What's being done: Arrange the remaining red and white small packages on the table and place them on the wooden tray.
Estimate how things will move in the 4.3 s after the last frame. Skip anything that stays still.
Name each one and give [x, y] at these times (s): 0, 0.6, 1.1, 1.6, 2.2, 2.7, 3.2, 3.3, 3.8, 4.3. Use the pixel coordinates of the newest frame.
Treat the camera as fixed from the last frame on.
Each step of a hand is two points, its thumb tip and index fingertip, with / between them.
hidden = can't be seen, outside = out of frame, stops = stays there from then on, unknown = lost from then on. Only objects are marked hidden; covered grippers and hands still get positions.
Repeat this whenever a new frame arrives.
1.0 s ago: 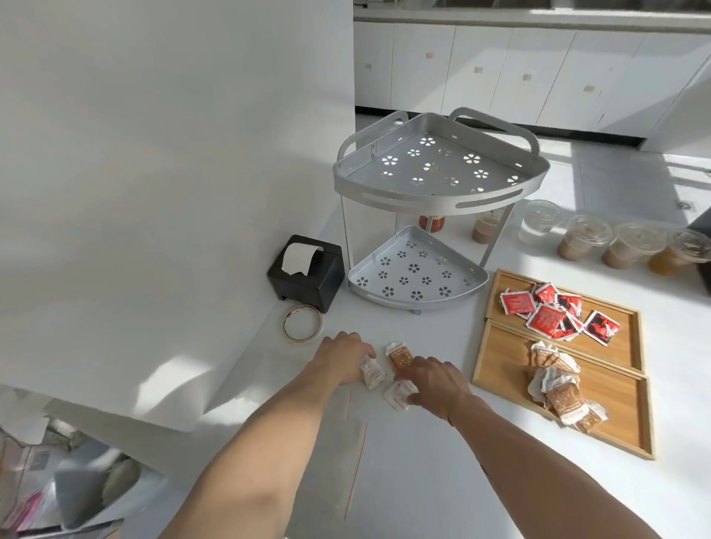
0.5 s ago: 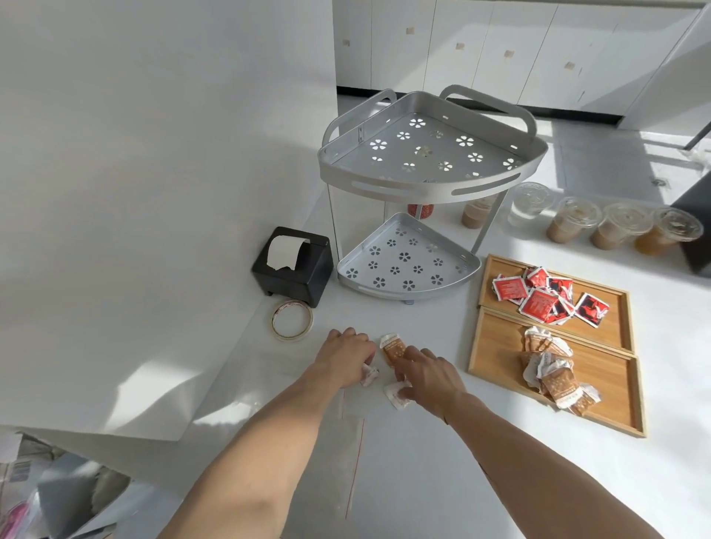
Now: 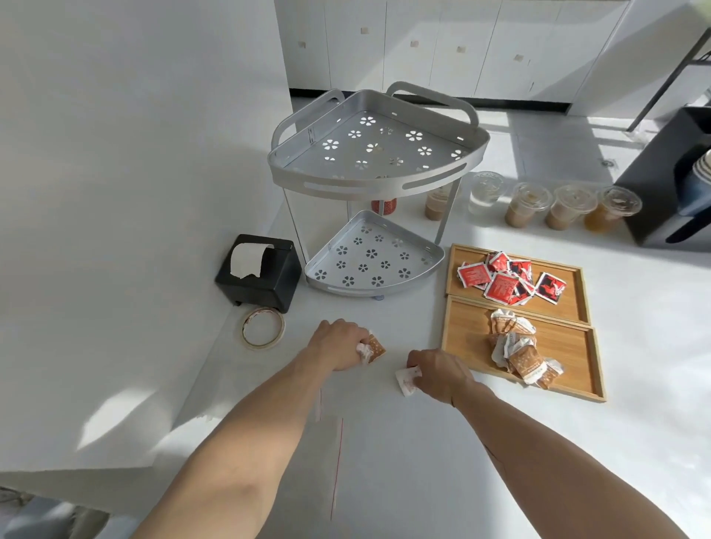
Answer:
small white and brown packets: [370, 350] [371, 356] [407, 359] [460, 340] [467, 333] [467, 332] [473, 330] [467, 329] stops
small white packet: [408, 380] [446, 390] [513, 391] [573, 369] [563, 351] [564, 348] stops
small brown packet with white edge: [528, 363] [528, 363] [528, 363] [528, 363] [528, 363] [528, 363] [528, 363] [528, 363] [533, 387] [536, 392]
left hand: [357, 351]/[364, 341] [357, 352]/[371, 342] [411, 355]/[420, 352] [465, 330]/[475, 326] [468, 329]/[484, 320] [474, 328]/[476, 304] [487, 347]/[482, 333] [490, 358]/[484, 347] [518, 382]/[504, 377] [522, 377]/[514, 380]
right hand: [421, 373]/[409, 364] [461, 390]/[449, 374] [534, 392]/[514, 374] [586, 369]/[575, 358] [571, 345]/[566, 340] [568, 342]/[568, 329] [560, 365]/[561, 355] [556, 375]/[557, 365] [541, 387]/[540, 364] [543, 384]/[541, 379]

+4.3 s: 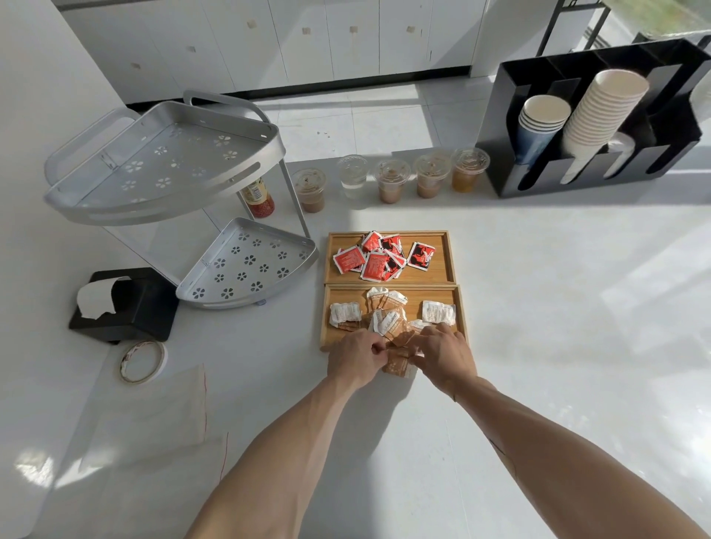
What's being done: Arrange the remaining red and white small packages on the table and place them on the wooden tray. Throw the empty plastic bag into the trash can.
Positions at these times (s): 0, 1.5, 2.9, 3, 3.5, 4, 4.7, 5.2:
clear plastic zip bag: [161, 483] [161, 483] [161, 483] [153, 510] [159, 513] [140, 500] outside outside
clear plastic zip bag: [150, 411] [150, 411] [150, 411] [160, 423] [164, 417] [196, 389] outside outside
left hand: [388, 350]/[384, 354] [308, 398]/[300, 380] [122, 485]/[99, 485] [122, 486]/[100, 481] [118, 487]/[120, 485] [104, 469]/[101, 470] outside outside
right hand: [406, 352]/[407, 347] [366, 342]/[367, 335] [173, 406]/[180, 371] [179, 407]/[180, 369] [197, 372]/[193, 376] [201, 339]/[197, 344] outside/[38, 535] outside

